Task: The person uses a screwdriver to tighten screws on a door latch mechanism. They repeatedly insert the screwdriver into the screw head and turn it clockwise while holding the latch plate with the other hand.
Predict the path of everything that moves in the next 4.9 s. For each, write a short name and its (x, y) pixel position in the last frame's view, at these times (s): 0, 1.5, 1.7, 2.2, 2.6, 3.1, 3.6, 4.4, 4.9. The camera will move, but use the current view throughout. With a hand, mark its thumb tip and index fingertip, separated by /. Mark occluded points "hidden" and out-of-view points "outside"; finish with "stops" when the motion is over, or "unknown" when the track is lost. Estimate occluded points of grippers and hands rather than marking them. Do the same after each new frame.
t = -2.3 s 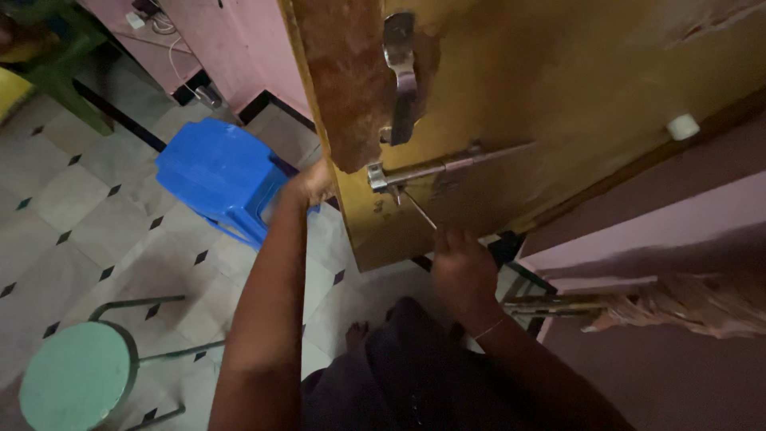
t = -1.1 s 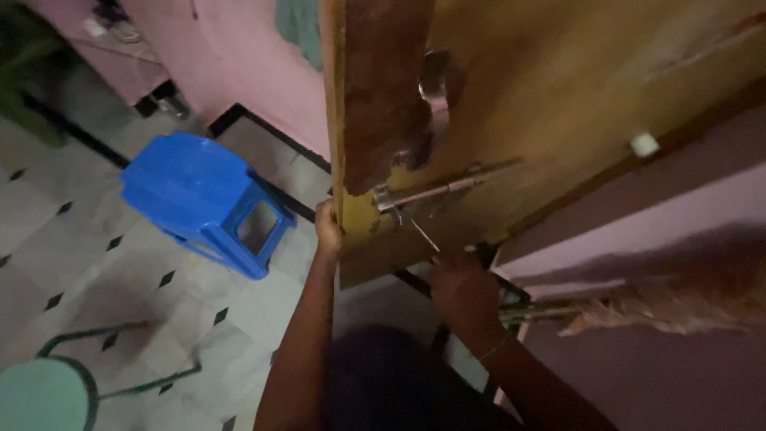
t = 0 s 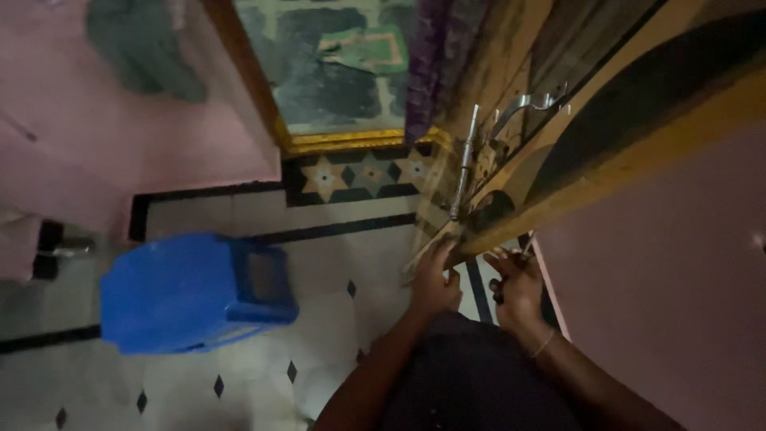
black-handled screwdriver: (515, 263) (698, 265) (656, 267) (740, 274) (637, 267) (637, 236) (640, 225) (618, 221) (605, 220)
wooden door with metal latch and handle: (551, 108) (650, 88) (619, 74) (658, 43) (694, 16) (694, 16) (694, 16) (686, 37) (688, 40)
left hand: (451, 270)/(453, 238) (513, 291)/(517, 289) (533, 250)/(559, 232) (532, 238)/(554, 240) (466, 247)/(474, 249) (423, 237)/(429, 242) (441, 228)/(449, 227) (724, 121)/(711, 136) (724, 118)/(724, 131)
right hand: (508, 255)/(509, 252) (717, 241)/(721, 234) (667, 243)/(705, 234) (698, 256)/(736, 256) (624, 253)/(635, 256) (632, 235)/(633, 225) (632, 226)/(633, 219) (616, 222)/(615, 223) (604, 221)/(605, 222)

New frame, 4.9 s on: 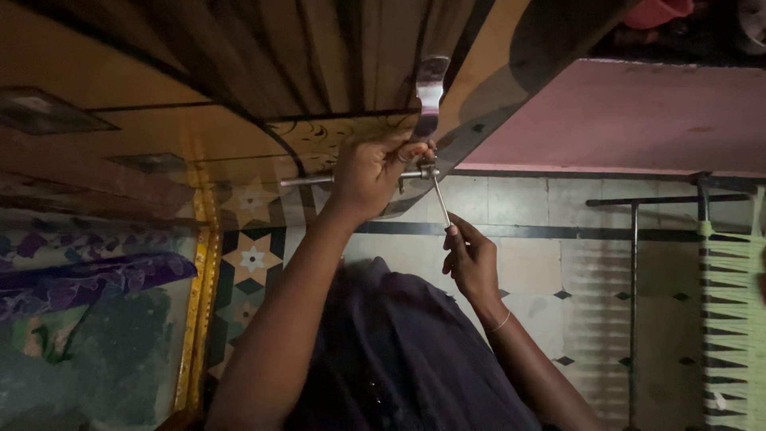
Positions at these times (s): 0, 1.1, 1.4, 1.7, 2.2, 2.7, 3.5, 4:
black-handled screwdriver: (446, 219) (449, 220) (442, 221) (444, 217) (425, 232) (422, 222) (422, 222) (414, 240)
wooden door with metal latch and handle: (305, 84) (284, 93) (283, 96) (284, 97) (291, 95) stops
right hand: (450, 227)/(446, 215) (451, 226)/(442, 212) (446, 227)/(442, 208) (446, 223)/(440, 207) (426, 240)/(423, 236) (426, 226)/(415, 226) (426, 227)/(417, 225) (414, 247)/(416, 232)

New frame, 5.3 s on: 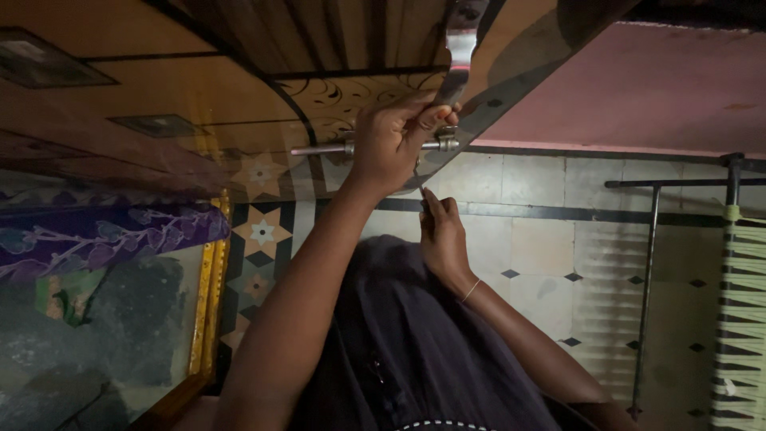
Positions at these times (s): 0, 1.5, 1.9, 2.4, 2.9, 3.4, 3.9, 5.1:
black-handled screwdriver: (424, 196) (423, 194) (424, 195) (431, 188) (549, 208) (742, 211) (586, 203) (540, 153)
wooden door with metal latch and handle: (309, 57) (309, 55) (309, 54) (312, 40) outside outside outside outside
left hand: (446, 112)/(455, 105) (443, 114)/(451, 109) (443, 112)/(451, 113) (438, 107)/(450, 105) (444, 104)/(456, 110) (457, 95)/(464, 103) (458, 102)/(461, 115) (437, 75)/(431, 53)
right hand: (423, 213)/(425, 188) (426, 211)/(426, 187) (425, 208)/(425, 186) (435, 200)/(428, 190) (577, 228)/(577, 182) (723, 247)/(734, 223) (574, 229)/(575, 154) (530, 198)/(568, 150)

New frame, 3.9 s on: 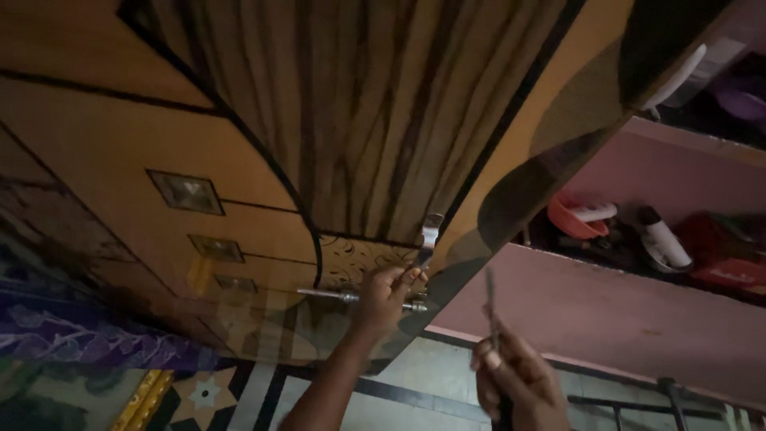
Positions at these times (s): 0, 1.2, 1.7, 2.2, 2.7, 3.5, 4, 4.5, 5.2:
black-handled screwdriver: (496, 345) (463, 305) (448, 303) (449, 302) (448, 302) (440, 301) (440, 280) (443, 283) (469, 292)
wooden door with metal latch and handle: (305, 168) (332, 142) (345, 162) (345, 168) (342, 168) (338, 169) (335, 168) (329, 163) (318, 162)
left hand: (418, 272)/(420, 282) (406, 253)/(403, 242) (422, 276)/(417, 270) (422, 274)/(416, 268) (422, 273)/(417, 268) (417, 270)/(417, 264) (418, 270)/(416, 266) (419, 272)/(418, 264) (426, 272)/(418, 263)
right hand: (489, 362)/(487, 312) (458, 333)/(477, 304) (446, 330)/(461, 298) (447, 329)/(462, 297) (446, 328)/(462, 298) (443, 319)/(450, 298) (453, 313)/(444, 281) (460, 317)/(449, 288) (469, 313)/(479, 287)

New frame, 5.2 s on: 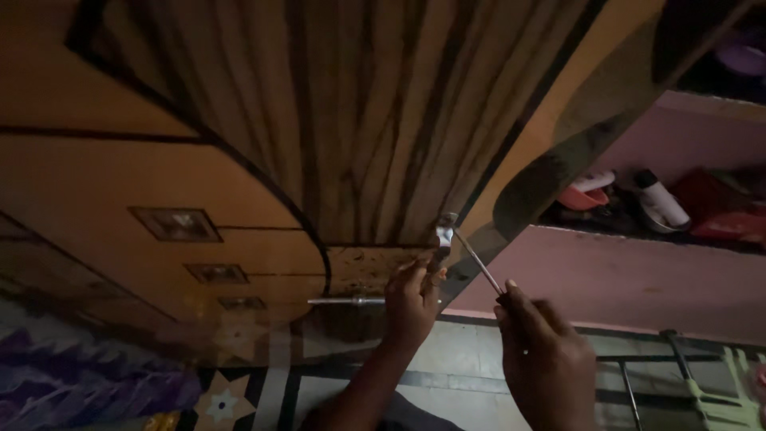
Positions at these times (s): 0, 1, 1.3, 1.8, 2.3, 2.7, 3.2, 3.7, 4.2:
black-handled screwdriver: (498, 290) (484, 296) (479, 297) (419, 290) (465, 299) (486, 304) (480, 296) (477, 297) (461, 299)
wooden door with metal latch and handle: (314, 168) (329, 160) (335, 154) (337, 161) (333, 168) (332, 167) (328, 165) stops
left hand: (443, 270)/(433, 260) (431, 276)/(426, 268) stops
right hand: (501, 312)/(508, 283) (486, 310)/(495, 300) (475, 310)/(489, 293) (428, 297)/(433, 291) (476, 319)/(478, 287) (491, 324)/(494, 301) (484, 317)/(490, 293) (477, 317)/(483, 293) (459, 317)/(469, 294)

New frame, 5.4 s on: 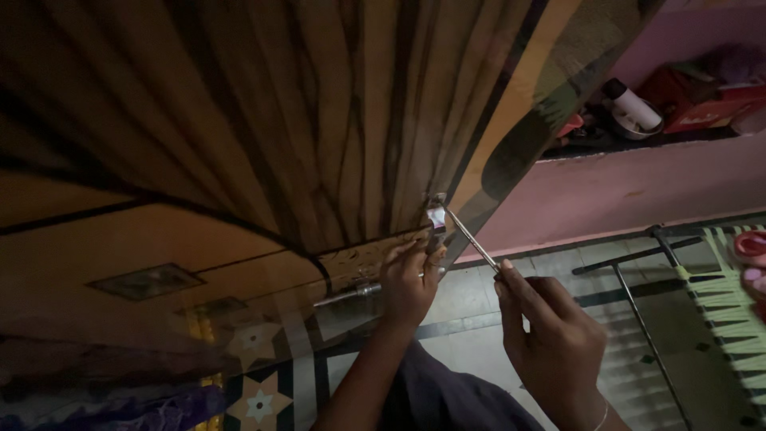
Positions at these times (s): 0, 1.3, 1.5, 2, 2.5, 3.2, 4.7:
black-handled screwdriver: (496, 268) (491, 269) (491, 270) (492, 273) stops
right hand: (499, 286)/(503, 262) (494, 287)/(496, 267) (495, 289)/(495, 268) (496, 292)/(497, 270) (494, 292)/(507, 264) (489, 294)/(502, 270) (488, 289)/(482, 269)

